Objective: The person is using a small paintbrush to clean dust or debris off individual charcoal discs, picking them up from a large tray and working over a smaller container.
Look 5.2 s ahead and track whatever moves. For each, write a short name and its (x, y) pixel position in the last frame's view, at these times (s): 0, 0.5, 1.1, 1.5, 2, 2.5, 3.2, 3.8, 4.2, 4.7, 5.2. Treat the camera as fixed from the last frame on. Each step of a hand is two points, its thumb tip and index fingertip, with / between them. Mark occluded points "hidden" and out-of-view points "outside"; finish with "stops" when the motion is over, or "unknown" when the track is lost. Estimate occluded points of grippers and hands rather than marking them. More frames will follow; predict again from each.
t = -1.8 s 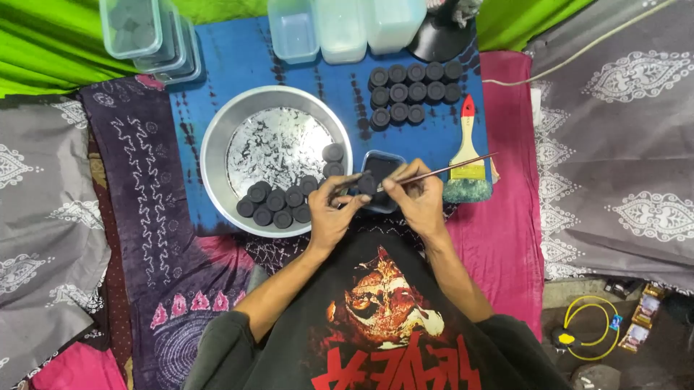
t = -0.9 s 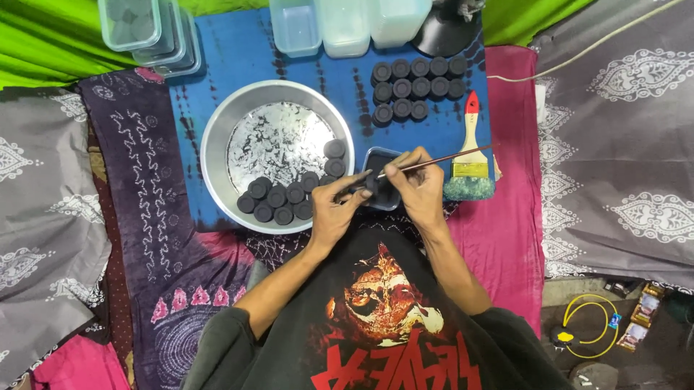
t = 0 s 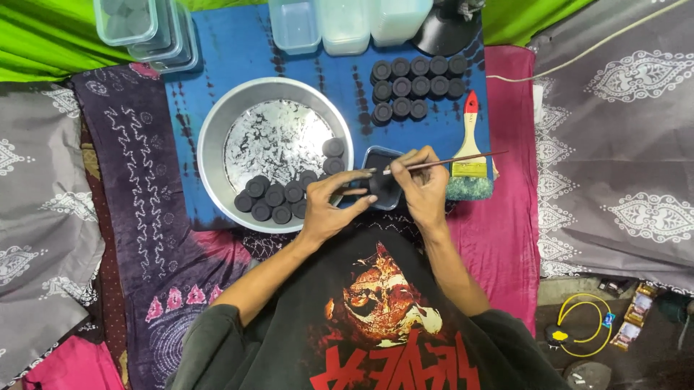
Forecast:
right hand: (393, 162)/(404, 168) (388, 171)/(402, 173) (383, 167)/(396, 168) (389, 171)/(401, 170) (385, 181)/(401, 179) (389, 180)/(406, 177) (386, 184)/(404, 181) (389, 168)/(403, 168) (386, 175)/(402, 173) (387, 164)/(403, 167) (391, 165)/(404, 168)

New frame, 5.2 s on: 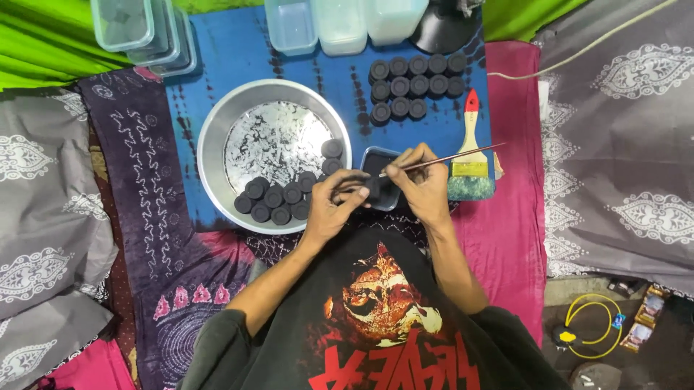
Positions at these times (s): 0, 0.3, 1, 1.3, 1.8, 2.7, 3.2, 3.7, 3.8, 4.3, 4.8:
left hand: (368, 190)/(367, 177) (367, 189)/(367, 176) (373, 191)/(369, 162) (369, 192)/(361, 155) (375, 195)/(362, 154) (373, 197)/(370, 182) (373, 199)/(366, 179) (372, 197)/(365, 179) (371, 198)/(363, 179) (373, 196)/(368, 180) (374, 195)/(369, 182)
right hand: (387, 166)/(401, 169) (382, 167)/(398, 169) (380, 172)/(398, 173) (388, 160)/(404, 165) (392, 159)/(407, 165) (390, 178)/(402, 178) (382, 180)/(398, 180) (381, 171)/(397, 176) stops

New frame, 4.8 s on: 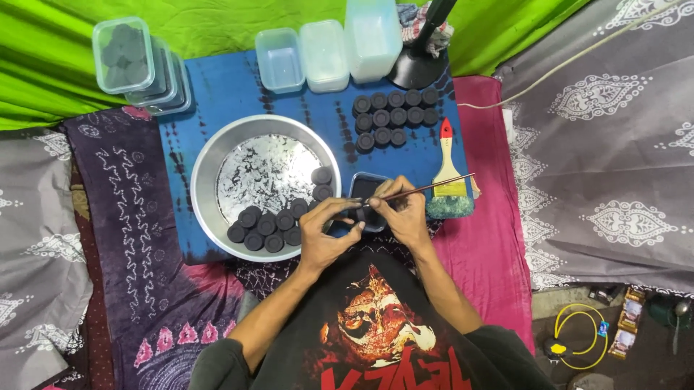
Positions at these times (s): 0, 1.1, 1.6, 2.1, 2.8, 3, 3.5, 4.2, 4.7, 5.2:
thin brown-handled paintbrush: (418, 190) (418, 188) (422, 191) (417, 180) (423, 190) (421, 189) (418, 187) (424, 191) (424, 197) (426, 202)
left hand: (364, 219)/(359, 206) (364, 220)/(359, 205) (364, 215)/(359, 201) (361, 212)/(356, 190) (365, 221)/(356, 195) (363, 221)/(354, 196) (360, 217)/(349, 191) (364, 212)/(353, 190) (362, 212)/(350, 191) (365, 216)/(359, 195)
right hand: (368, 197)/(382, 200) (370, 196)/(384, 200) (375, 197)/(388, 199) (382, 197)/(387, 194) (374, 196)/(383, 197) stops

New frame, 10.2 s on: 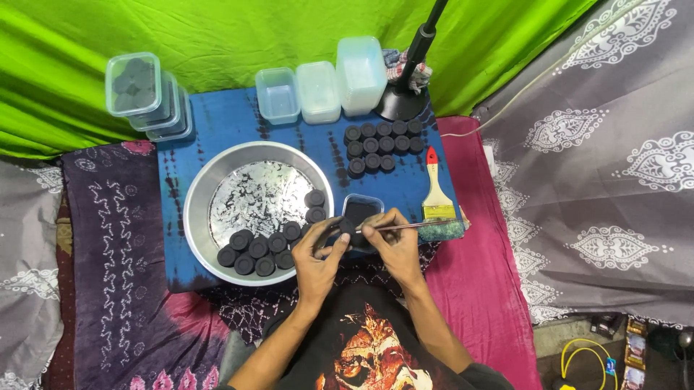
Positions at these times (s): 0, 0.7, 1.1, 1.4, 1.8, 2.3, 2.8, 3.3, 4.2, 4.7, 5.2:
black charcoal disc: (347, 225) (346, 226) (347, 227) (348, 228) (348, 230) (346, 229) (348, 230) (345, 228) (354, 231) (355, 231) (359, 235)
left hand: (346, 235)/(341, 220) (346, 235)/(340, 220) (349, 237)/(344, 222) (350, 238)/(346, 223) (350, 240)/(345, 224) (347, 238)/(343, 223) (350, 240)/(344, 224) (347, 238)/(342, 221) (355, 240)/(349, 225) (355, 240)/(348, 226) (360, 244)/(354, 230)

